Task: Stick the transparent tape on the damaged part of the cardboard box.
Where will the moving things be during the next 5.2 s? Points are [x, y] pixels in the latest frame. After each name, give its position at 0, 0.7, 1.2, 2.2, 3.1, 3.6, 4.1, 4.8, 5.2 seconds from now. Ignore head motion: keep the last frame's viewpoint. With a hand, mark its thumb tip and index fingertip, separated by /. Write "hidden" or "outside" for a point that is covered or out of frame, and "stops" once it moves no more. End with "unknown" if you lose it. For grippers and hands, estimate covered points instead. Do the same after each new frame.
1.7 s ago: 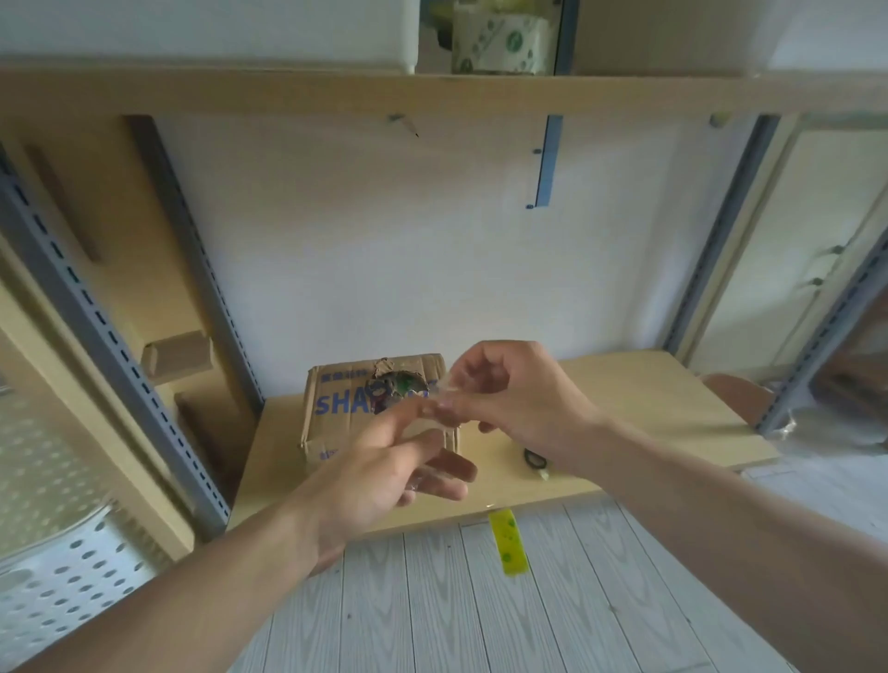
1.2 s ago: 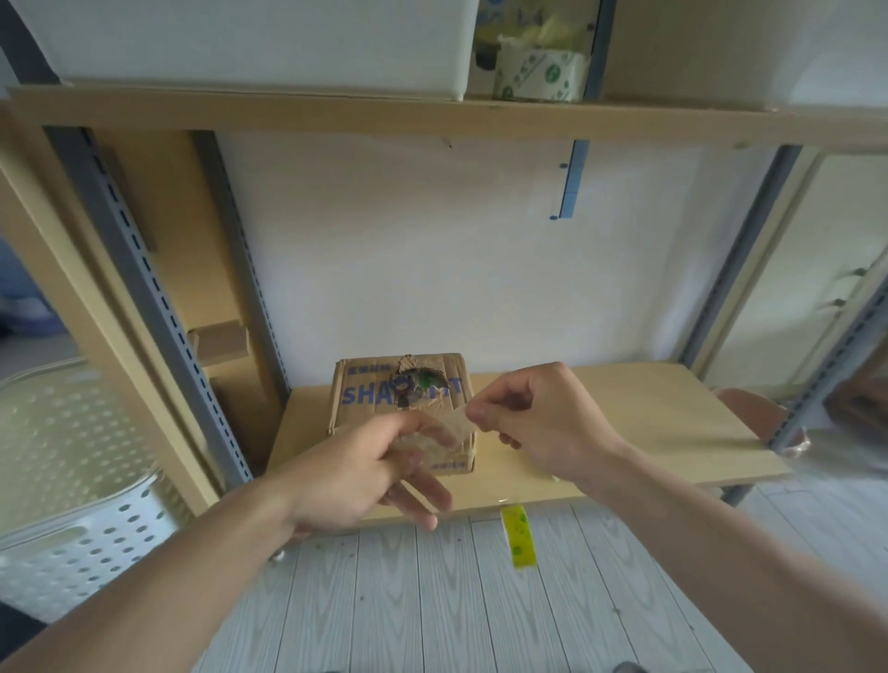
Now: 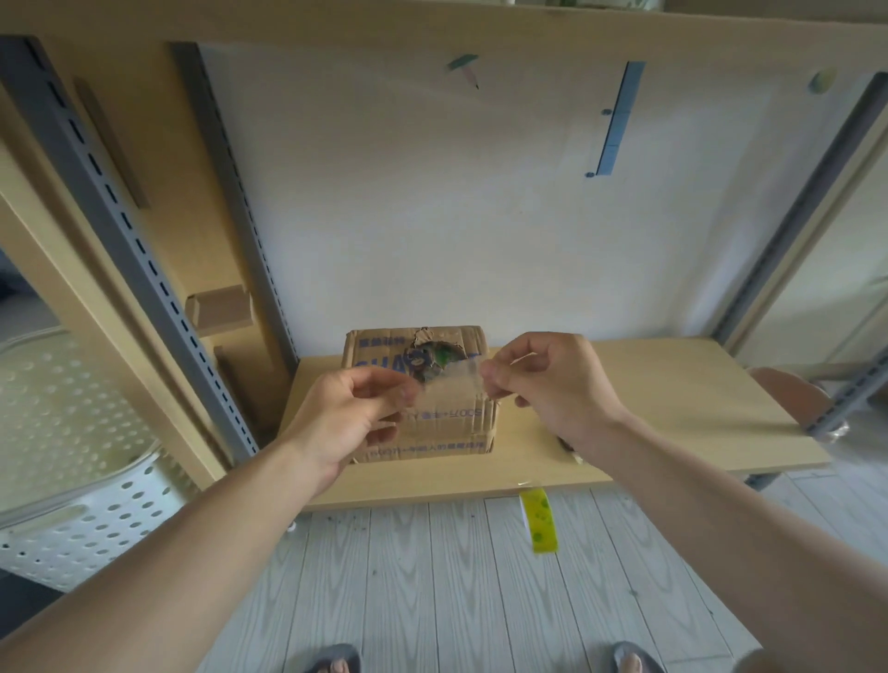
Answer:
strip of transparent tape: [450, 384] [412, 367] [453, 342] [437, 334] [451, 341] [455, 343] [454, 353] [445, 354] [445, 358]
left hand: [417, 396]/[413, 388] [371, 373]/[374, 366] [424, 333]/[427, 338] [407, 317]/[417, 325] [426, 329]/[430, 339] [431, 327]/[432, 336] [432, 336]/[435, 344] stops
right hand: [483, 366]/[494, 374] [454, 351]/[464, 359] [486, 330]/[486, 342] [456, 331]/[455, 339] [479, 332]/[473, 341] [477, 337]/[471, 344] [472, 346]/[468, 353] [464, 364]/[463, 376] [460, 363]/[469, 376]

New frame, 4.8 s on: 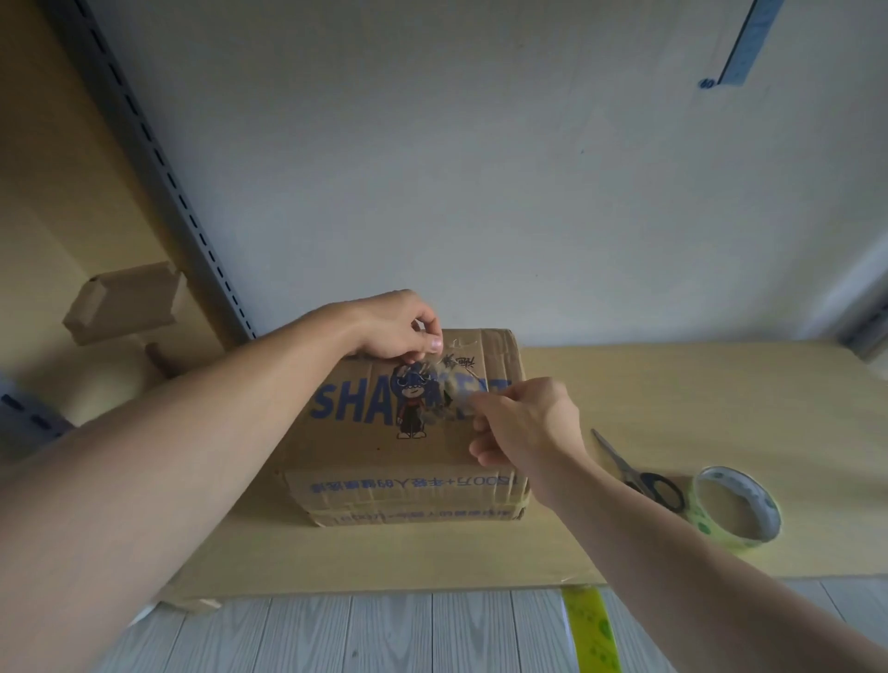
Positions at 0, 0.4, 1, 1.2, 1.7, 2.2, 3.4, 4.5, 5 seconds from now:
left hand: [440, 342]/[434, 354] [439, 349]/[434, 357] [435, 353]/[427, 347] [423, 350]/[422, 345] [419, 399]/[435, 376] [415, 398]/[447, 356] [457, 472]/[465, 387] [472, 487]/[485, 397] [440, 488]/[413, 386]
right hand: [482, 402]/[480, 423] [475, 399]/[489, 424] [473, 404]/[487, 430] [471, 400]/[484, 426] [469, 403]/[491, 430] [467, 400]/[485, 428] [468, 414]/[503, 445] [502, 432]/[528, 451] [504, 431]/[536, 450]

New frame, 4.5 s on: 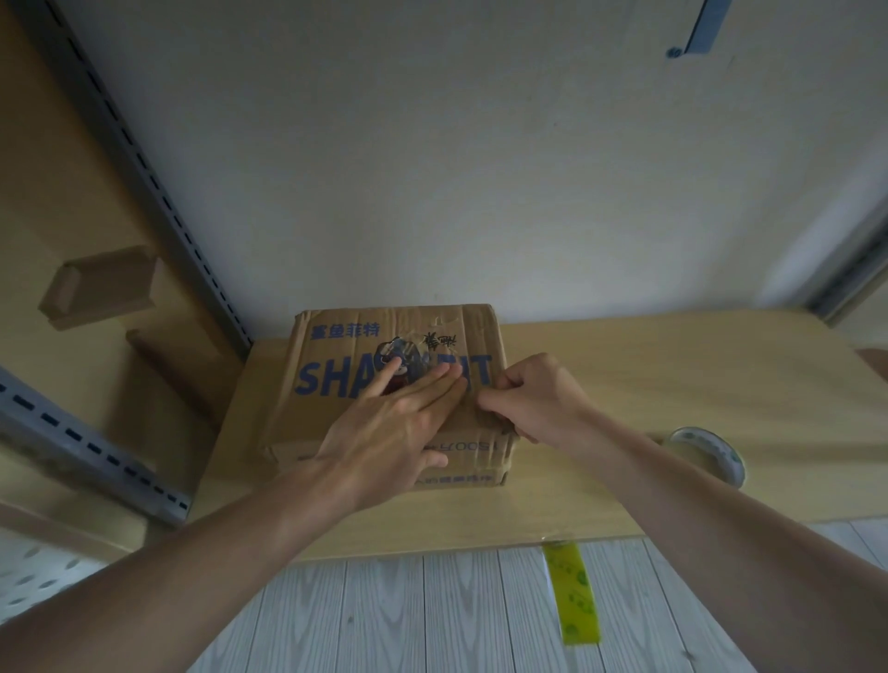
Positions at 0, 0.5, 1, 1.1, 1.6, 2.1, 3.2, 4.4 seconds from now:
left hand: [455, 452]/[465, 366] [423, 452]/[395, 359] [423, 448]/[416, 366] [422, 449]/[417, 366] [425, 450]/[416, 357] [424, 457]/[427, 346] [428, 462]/[430, 346] [446, 450]/[432, 346]
right hand: [482, 399]/[506, 415] [483, 398]/[513, 413] [480, 398]/[515, 412] [482, 398]/[514, 412] [480, 397]/[516, 409] [477, 396]/[516, 409] [437, 422]/[438, 397] [496, 440]/[490, 414]

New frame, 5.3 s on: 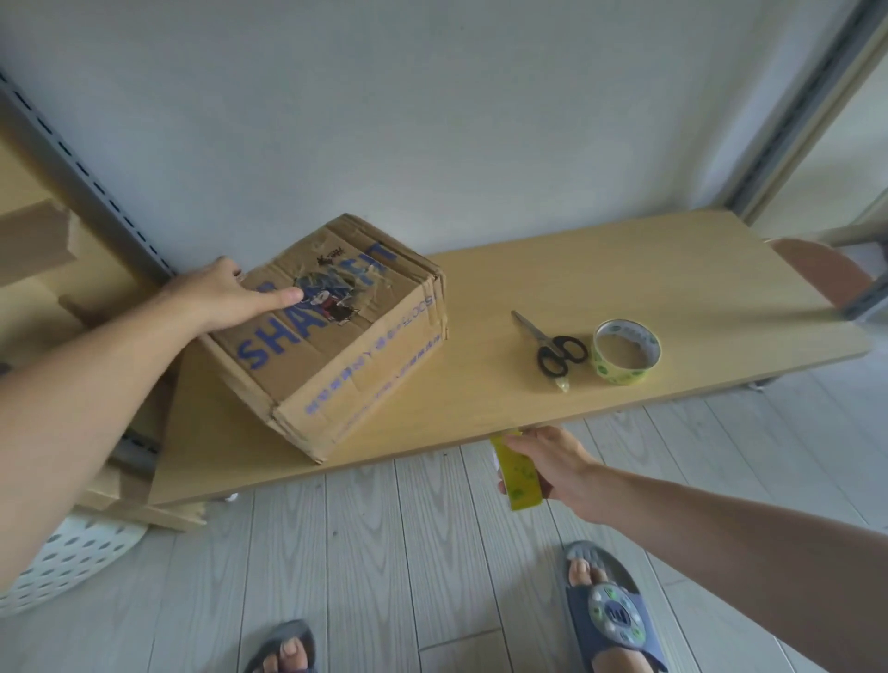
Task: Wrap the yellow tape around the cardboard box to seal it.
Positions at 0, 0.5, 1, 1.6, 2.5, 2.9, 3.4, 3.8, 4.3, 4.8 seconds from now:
brown cardboard box with blue lettering: [330, 333] [392, 350] [402, 336] stops
yellow tape roll: [518, 472] [519, 476] [521, 476] [532, 521] [453, 541] [413, 560] [338, 515] [402, 426] [549, 228] [481, 209]
left hand: [312, 295]/[238, 276] [378, 315]/[293, 270] [430, 376]/[453, 362] [432, 515]/[449, 511] [424, 517]/[414, 548] [346, 486]/[317, 550] [258, 460]/[229, 530] [230, 394]/[219, 451] [260, 248]/[261, 287] [272, 220]/[276, 259]
right hand: [501, 438]/[509, 444] [501, 439]/[506, 445] [511, 433]/[522, 437] [516, 485]/[507, 472] [453, 533]/[406, 478] [393, 537]/[396, 517] [317, 467]/[395, 507] [390, 314]/[478, 372] [516, 203]/[556, 216] [484, 170]/[506, 198]

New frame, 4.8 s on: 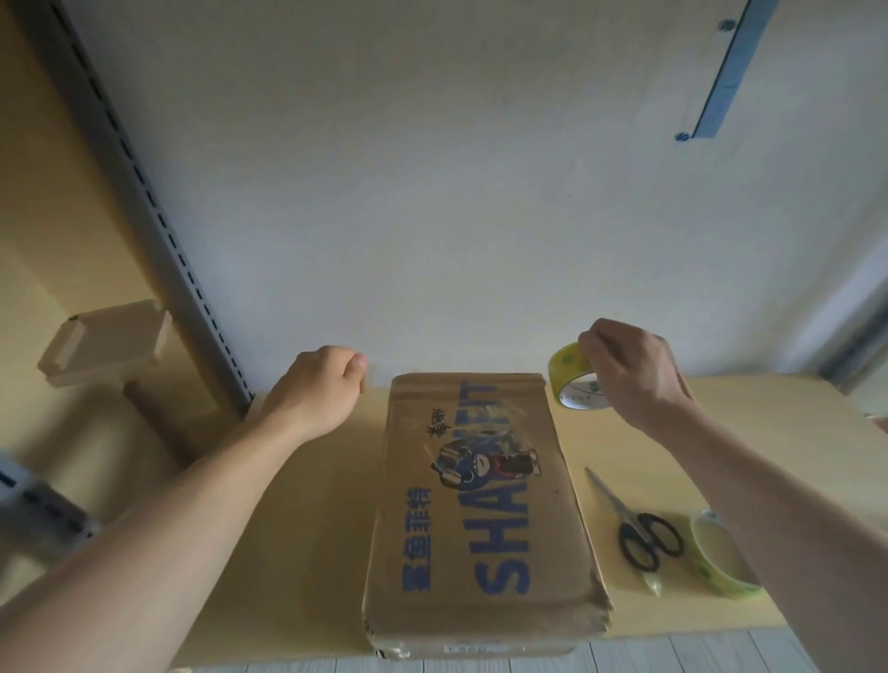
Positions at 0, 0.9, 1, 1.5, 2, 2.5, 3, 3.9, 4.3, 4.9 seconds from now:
brown cardboard box with blue lettering: [479, 511] [479, 511] [479, 511] [479, 511] [479, 511] [479, 511] [479, 506] [481, 508] [431, 501] [418, 538]
yellow tape roll: [583, 376] [578, 385] [576, 386] [581, 371] [576, 385] [575, 392] [575, 394] [575, 395] [514, 340] [354, 356]
left hand: [355, 352]/[351, 392] [370, 359]/[363, 398] [370, 361]/[363, 398] [366, 349]/[361, 388] [364, 357]/[362, 397] [372, 376]/[368, 410] [390, 378]/[407, 419] [501, 394]/[472, 375] [401, 373]/[404, 378] [366, 417]/[371, 374]
right hand: [588, 334]/[608, 365] [580, 346]/[597, 376] [580, 347]/[597, 377] [588, 333]/[600, 364] [577, 346]/[590, 376] [575, 354]/[589, 386] [575, 357]/[587, 386] [572, 354]/[579, 383] [537, 295]/[527, 331] [367, 353]/[371, 347]

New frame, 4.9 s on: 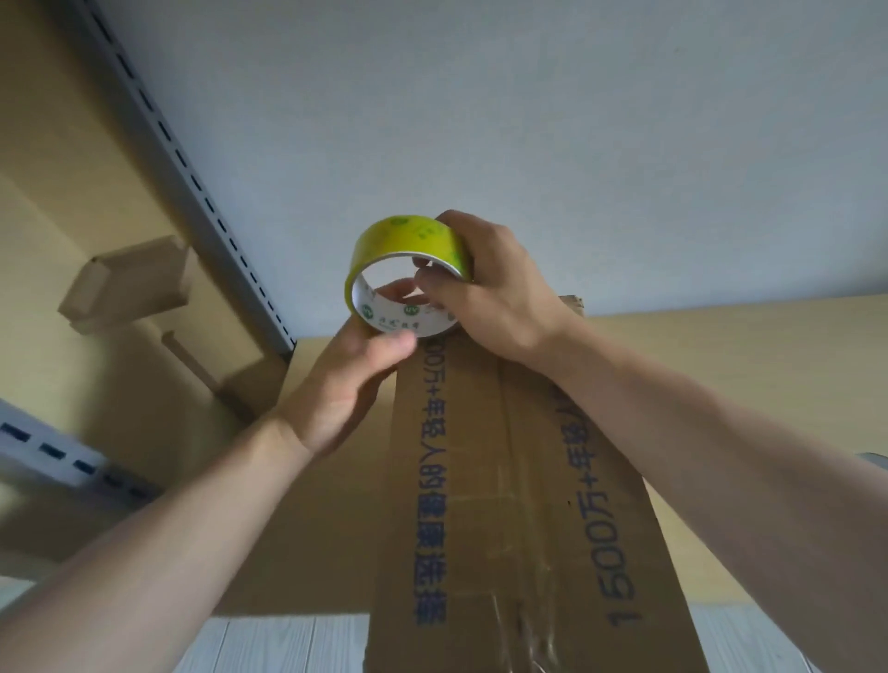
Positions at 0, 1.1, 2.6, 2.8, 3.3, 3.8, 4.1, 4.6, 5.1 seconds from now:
brown cardboard box with blue lettering: [516, 500] [500, 492] [548, 521] [546, 521] [545, 514] [544, 510] [528, 512] [563, 503] [455, 523]
yellow tape roll: [408, 278] [632, 314] [407, 330] [420, 325] [669, 315] [631, 366] [626, 364] [663, 279] [432, 279]
left hand: [429, 351]/[428, 303] [423, 353]/[442, 306] [447, 382]/[448, 346] [453, 384]/[451, 345] [461, 386]/[452, 350] [477, 383]/[461, 343] [667, 396]/[567, 332] [596, 350]/[568, 307] [446, 361]/[447, 315]
right hand: [424, 273]/[428, 265] [637, 304]/[663, 299] [446, 330]/[431, 311] [470, 316]/[455, 305] [718, 292]/[681, 294] [650, 347]/[637, 347] [649, 351]/[628, 343] [686, 259]/[682, 241] [463, 284]/[465, 278]

